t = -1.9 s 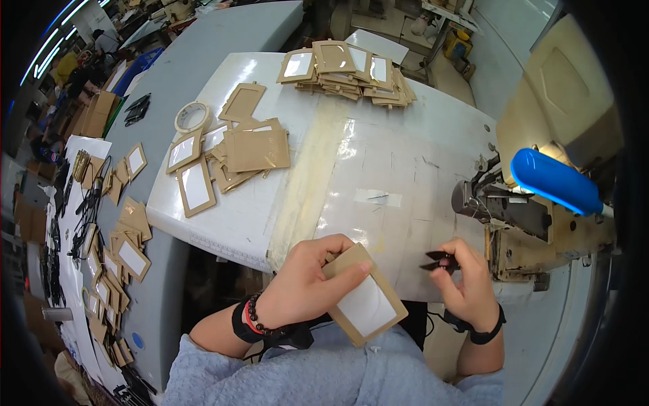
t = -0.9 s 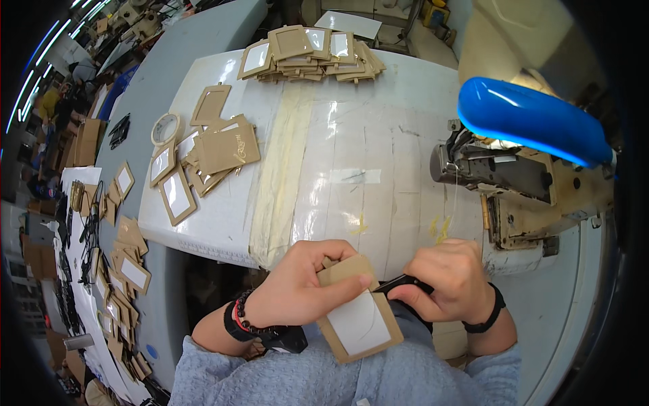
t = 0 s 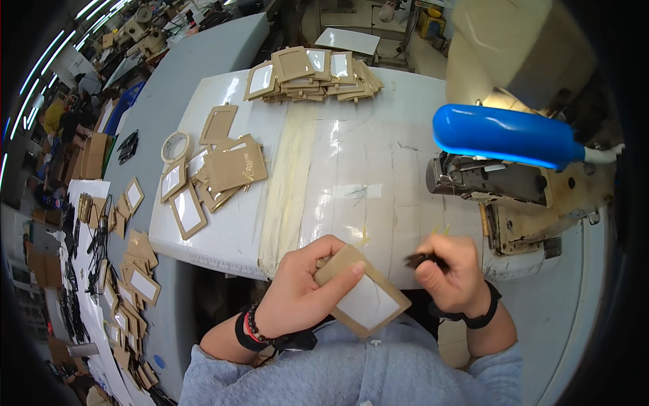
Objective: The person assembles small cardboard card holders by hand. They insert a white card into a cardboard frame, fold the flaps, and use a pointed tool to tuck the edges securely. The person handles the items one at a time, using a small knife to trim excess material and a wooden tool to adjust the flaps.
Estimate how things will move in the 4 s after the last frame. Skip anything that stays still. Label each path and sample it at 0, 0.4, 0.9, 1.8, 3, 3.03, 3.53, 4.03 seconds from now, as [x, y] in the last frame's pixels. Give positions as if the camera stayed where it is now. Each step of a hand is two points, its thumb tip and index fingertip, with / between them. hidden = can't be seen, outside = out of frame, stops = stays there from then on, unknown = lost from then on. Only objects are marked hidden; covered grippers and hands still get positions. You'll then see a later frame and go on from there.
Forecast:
tan card holder with white card: [363, 293] [361, 276] [350, 264] [352, 248] [359, 230] [358, 230] [337, 250] [339, 250]
black thread snips: [423, 260] [401, 227] [425, 219] [458, 208] [365, 236] [363, 235] [354, 242] [345, 245]
left hand: [361, 269]/[357, 266] [335, 255]/[339, 251] [320, 253]/[320, 242] [331, 264]/[338, 237] [340, 256]/[342, 229] [339, 256]/[340, 229] [328, 264]/[321, 242] [329, 262]/[322, 250]
right hand: [401, 280]/[417, 270] [390, 235]/[393, 238] [451, 212]/[446, 205] [471, 219]/[470, 215] [365, 253]/[374, 230] [364, 250]/[372, 233] [348, 255]/[359, 239] [356, 256]/[351, 238]

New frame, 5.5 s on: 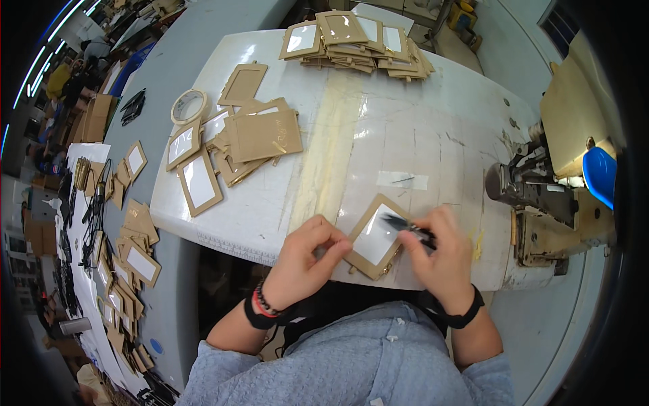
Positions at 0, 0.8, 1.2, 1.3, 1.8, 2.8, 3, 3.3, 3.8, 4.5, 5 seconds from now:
tan card holder with white card: [376, 236] [376, 237] [365, 235] [372, 241] [402, 270] [404, 271] [404, 271] [405, 274] [407, 277] [403, 277] [419, 226]
black thread snips: [411, 229] [450, 226] stops
wooden-handled awl: [514, 224] [512, 229] [510, 231] [511, 262] [471, 265] [464, 279] [464, 279] [460, 288] [464, 291] [489, 277] [425, 308]
left hand: [347, 251]/[343, 251] [353, 257]/[334, 240] [357, 251]/[345, 226] [355, 251]/[353, 231] [378, 284]/[391, 248] [376, 293]/[402, 243] [377, 293]/[400, 244] [374, 290]/[398, 245] [370, 294]/[395, 245] [378, 288]/[395, 247] [375, 238]/[398, 213]
right hand: [410, 235]/[423, 228] [505, 224]/[514, 220] [512, 241]/[513, 240] [511, 258]/[511, 254] [470, 263]/[460, 258] [442, 276]/[439, 272] [440, 276]/[440, 272] [439, 282]/[439, 274] [439, 283]/[442, 275] [465, 280]/[459, 264] [400, 301]/[407, 270]

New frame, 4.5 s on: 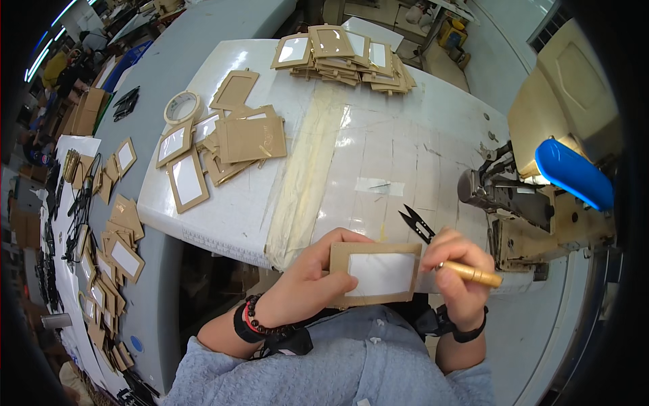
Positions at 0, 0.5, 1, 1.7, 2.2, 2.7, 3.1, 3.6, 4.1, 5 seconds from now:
tan card holder with white card: [376, 274] [390, 225] [370, 243] [375, 253] [372, 254] [373, 248] [372, 247] [373, 250] stops
wooden-handled awl: [458, 270] [397, 300] [419, 297] [408, 331] [410, 330] [422, 312] [419, 310] [420, 317] [412, 339] [411, 332]
left hand: [352, 283]/[368, 246] [348, 235]/[371, 215] [348, 239]/[381, 228] [341, 257]/[379, 246] [341, 262]/[378, 245] [346, 246]/[381, 238] [344, 244]/[379, 237] [346, 247]/[380, 240] [354, 273]/[375, 248] [347, 281]/[366, 245]
right hand: [434, 272]/[428, 259] [373, 293]/[378, 264] [403, 299]/[404, 285] [393, 325]/[390, 324] [394, 325]/[393, 322] [403, 311]/[400, 308] [401, 308]/[398, 307] [403, 317]/[399, 318] [398, 332]/[397, 329] [393, 327]/[395, 324]

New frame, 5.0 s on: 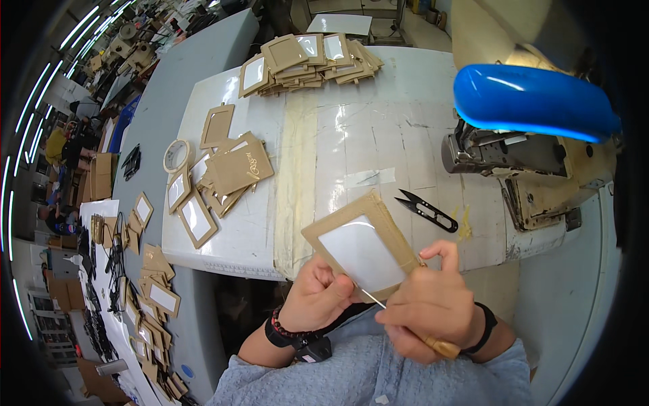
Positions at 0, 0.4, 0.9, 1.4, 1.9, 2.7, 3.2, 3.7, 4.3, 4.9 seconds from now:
tan card holder with white card: [362, 251] [365, 243] [363, 251] [360, 249] [363, 251] [357, 247] [358, 246] [406, 261] [394, 247] [391, 241]
wooden-handled awl: [411, 326] [424, 319] [405, 335] [417, 335] [408, 336] [414, 329] [410, 323] [466, 254] [448, 235] [440, 222]
right hand: [392, 323]/[390, 319] [399, 312]/[399, 310] [396, 326]/[392, 323] [399, 322]/[397, 322] [396, 322]/[388, 326] [395, 320]/[396, 320] [395, 318]/[395, 315] [442, 234]/[441, 211] [420, 215]/[420, 203] [413, 203]/[409, 199]

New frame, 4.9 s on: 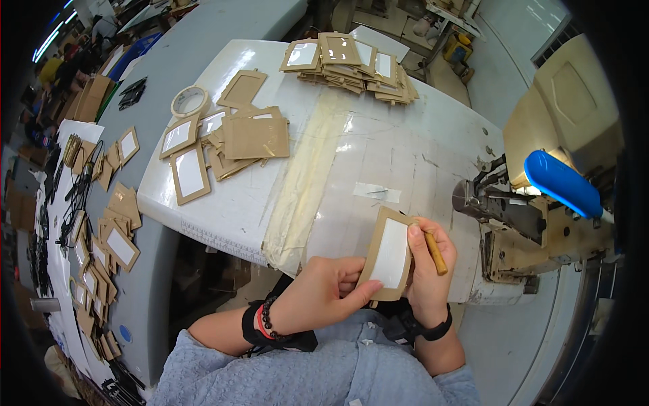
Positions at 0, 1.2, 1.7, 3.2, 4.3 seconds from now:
tan card holder with white card: [389, 254] [399, 259] [393, 261] [351, 36] [351, 36]
wooden-handled awl: [433, 249] [433, 254] [432, 259] [482, 284] [464, 235]
left hand: [376, 289]/[380, 274] [376, 303]/[383, 267] [368, 269]/[370, 275] [319, 97]/[315, 117] [330, 225]/[318, 234]
right hand: [416, 226]/[410, 222] [415, 232]/[411, 229] [415, 235]/[414, 229] [471, 276]/[475, 265] [505, 324]/[514, 299]

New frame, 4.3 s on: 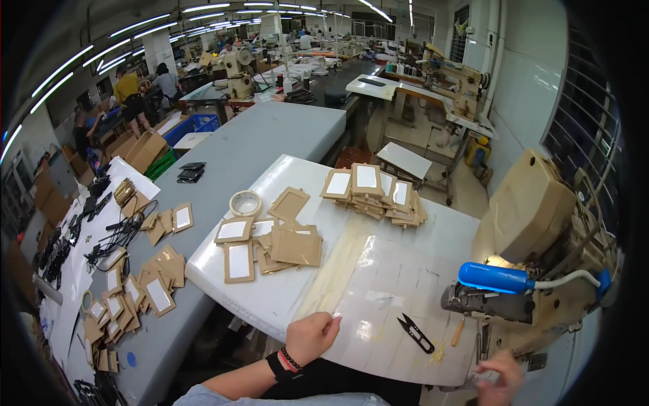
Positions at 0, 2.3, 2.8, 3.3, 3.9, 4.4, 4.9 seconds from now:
tan card holder with white card: [366, 179] [373, 261] [387, 307] [386, 327] [378, 335] [383, 334] [389, 337]
wooden-handled awl: [458, 329] [458, 329] [458, 329] [458, 329] [458, 329] [455, 324] [475, 385]
left hand: [340, 320]/[330, 326] [342, 283]/[329, 281] [351, 327]/[338, 321] [354, 341]/[352, 330] [353, 338]/[357, 335] [357, 342]/[367, 331] [365, 343]/[378, 332]

